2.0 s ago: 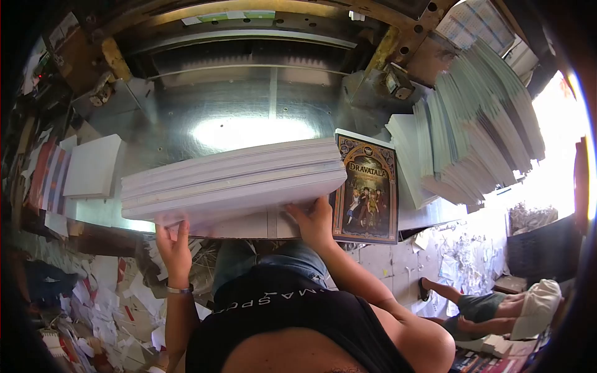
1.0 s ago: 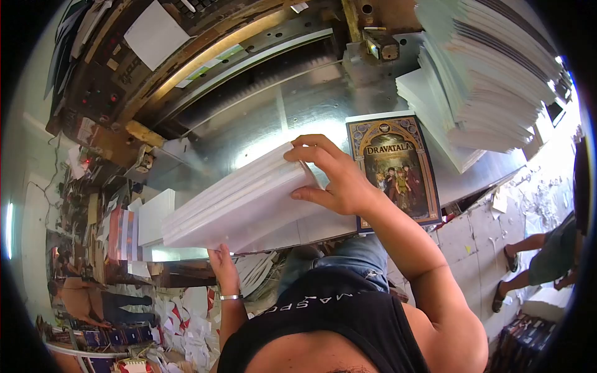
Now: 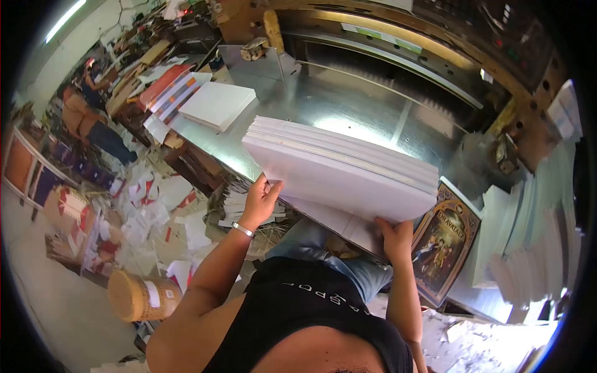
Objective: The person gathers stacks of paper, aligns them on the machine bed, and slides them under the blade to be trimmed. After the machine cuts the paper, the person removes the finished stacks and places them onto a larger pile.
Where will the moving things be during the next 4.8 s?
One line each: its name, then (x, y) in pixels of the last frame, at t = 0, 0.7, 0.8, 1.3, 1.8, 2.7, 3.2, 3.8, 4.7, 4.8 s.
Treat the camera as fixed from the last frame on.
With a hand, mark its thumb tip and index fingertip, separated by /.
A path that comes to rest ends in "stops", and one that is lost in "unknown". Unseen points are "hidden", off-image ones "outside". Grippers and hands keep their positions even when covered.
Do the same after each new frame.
thick stack of white paper: (338, 173) (346, 157) (340, 163) (344, 93) (344, 64) stops
left hand: (282, 183)/(280, 175) (287, 152)/(285, 149) (293, 149)/(288, 151) (291, 73)/(270, 79) (324, 52)/(319, 68) (339, 54)/(326, 70) (342, 53)/(328, 70) stops
right hand: (378, 220)/(386, 209) (381, 208)/(395, 197) (377, 204)/(385, 199) (387, 116)/(382, 121) (373, 67)/(369, 72) (375, 67)/(375, 72) (375, 65)/(378, 69) (374, 64)/(382, 65) (341, 52)/(347, 45) (339, 53)/(345, 45)

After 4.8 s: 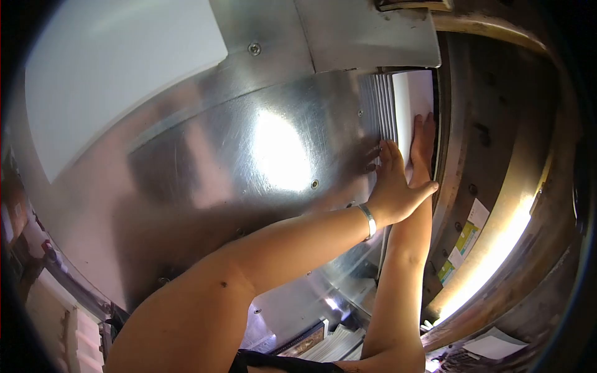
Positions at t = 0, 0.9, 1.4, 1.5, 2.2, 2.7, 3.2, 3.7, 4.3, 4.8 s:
left hand: (433, 185)/(388, 144) (427, 182)/(392, 145) (407, 158)/(403, 172) (410, 159)/(395, 169) (320, 334)/(344, 318) outside outside outside outside outside/(280, 363)
right hand: (419, 115)/(432, 111) (387, 185)/(412, 161) (385, 201)/(425, 180) (375, 231)/(426, 218) outside outside outside outside outside outside

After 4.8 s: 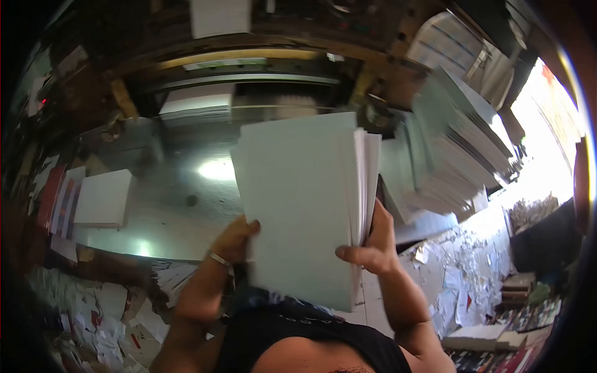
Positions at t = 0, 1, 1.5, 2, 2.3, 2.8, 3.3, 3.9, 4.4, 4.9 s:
thick stack of white paper: (306, 210) (184, 182) (196, 184) (206, 193) (210, 201) (221, 209) (229, 204) (225, 201) (231, 195) (227, 189)
single white paper sheet: hidden hidden hidden hidden hidden (228, 165) (453, 122) hidden hidden hidden
left hand: (257, 222)/(271, 211) (177, 205)/(163, 169) (181, 207)/(164, 171) (186, 210)/(177, 191) (181, 209)/(175, 190) (181, 212)/(178, 190) (182, 216)/(177, 189) (184, 211)/(180, 194) (187, 205)/(182, 189) (183, 203)/(172, 183)
right hand: (340, 248)/(347, 198) (190, 190)/(174, 151) (206, 171)/(215, 153) (225, 181)/(234, 163) (225, 182)/(236, 162) (250, 159)/(253, 150) (485, 177)/(497, 171) (472, 167)/(495, 162) (267, 221)/(278, 205) (263, 210)/(280, 194)

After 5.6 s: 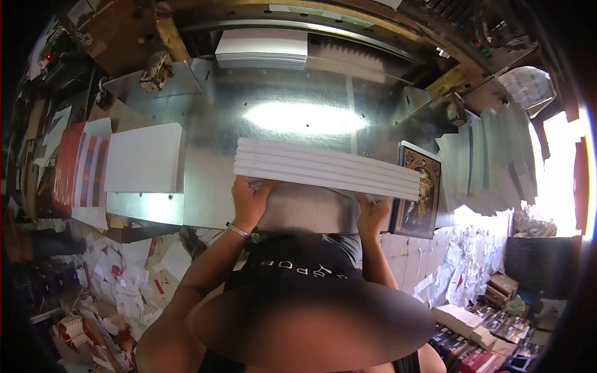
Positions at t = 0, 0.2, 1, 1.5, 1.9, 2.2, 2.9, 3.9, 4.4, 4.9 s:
thick stack of white paper: (326, 172) (325, 169) (316, 180) (314, 189) (328, 168) (342, 147) (350, 82) (347, 45) (349, 49) (349, 51)
left hand: (274, 179)/(262, 165) (271, 178)/(260, 164) (272, 200)/(261, 189) (275, 205)/(260, 193) (295, 179)/(283, 173) (310, 152)/(296, 146) (320, 90)/(321, 93) (346, 54)/(318, 60) (346, 61)/(325, 60) (342, 59)/(341, 60)
right hand: (357, 197)/(370, 187) (356, 194)/(367, 186) (362, 209)/(368, 197) (382, 207)/(364, 204) (382, 210)/(360, 198) (365, 179)/(363, 173) (379, 103)/(377, 102) (369, 57)/(367, 58) stops

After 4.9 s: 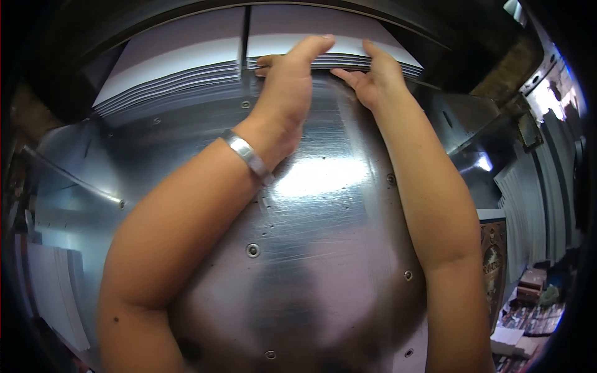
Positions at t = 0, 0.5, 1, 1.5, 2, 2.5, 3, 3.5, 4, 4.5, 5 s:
thick stack of white paper: (326, 42) (318, 37) (316, 39) (320, 47) (331, 61) stops
left hand: (316, 42)/(314, 52) (325, 28)/(274, 66) (318, 34)/(263, 69) (266, 61)/(253, 84) (113, 61)/(159, 84) (128, 76)/(154, 88) (152, 55)/(165, 74) (164, 59)/(165, 65) (150, 68)/(164, 77) (147, 69)/(158, 78) (147, 67)/(151, 87)
right hand: (363, 41)/(358, 47) (360, 41)/(354, 51) (363, 43)/(316, 55) (373, 53)/(344, 52) (365, 53)/(358, 63) (363, 65)/(364, 75) (366, 70)/(354, 68) (359, 57)/(350, 52) (353, 56)/(354, 51) (354, 60)/(348, 54) (355, 54)/(356, 61)

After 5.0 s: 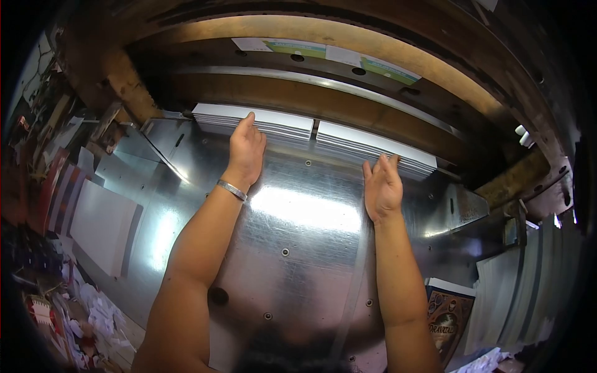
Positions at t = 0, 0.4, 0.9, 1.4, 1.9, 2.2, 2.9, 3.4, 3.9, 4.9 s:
left hand: (250, 115)/(250, 129) (249, 115)/(248, 129) (248, 118)/(252, 122) (250, 114)/(260, 118) (275, 118)/(233, 120) (297, 130)/(234, 92) unknown

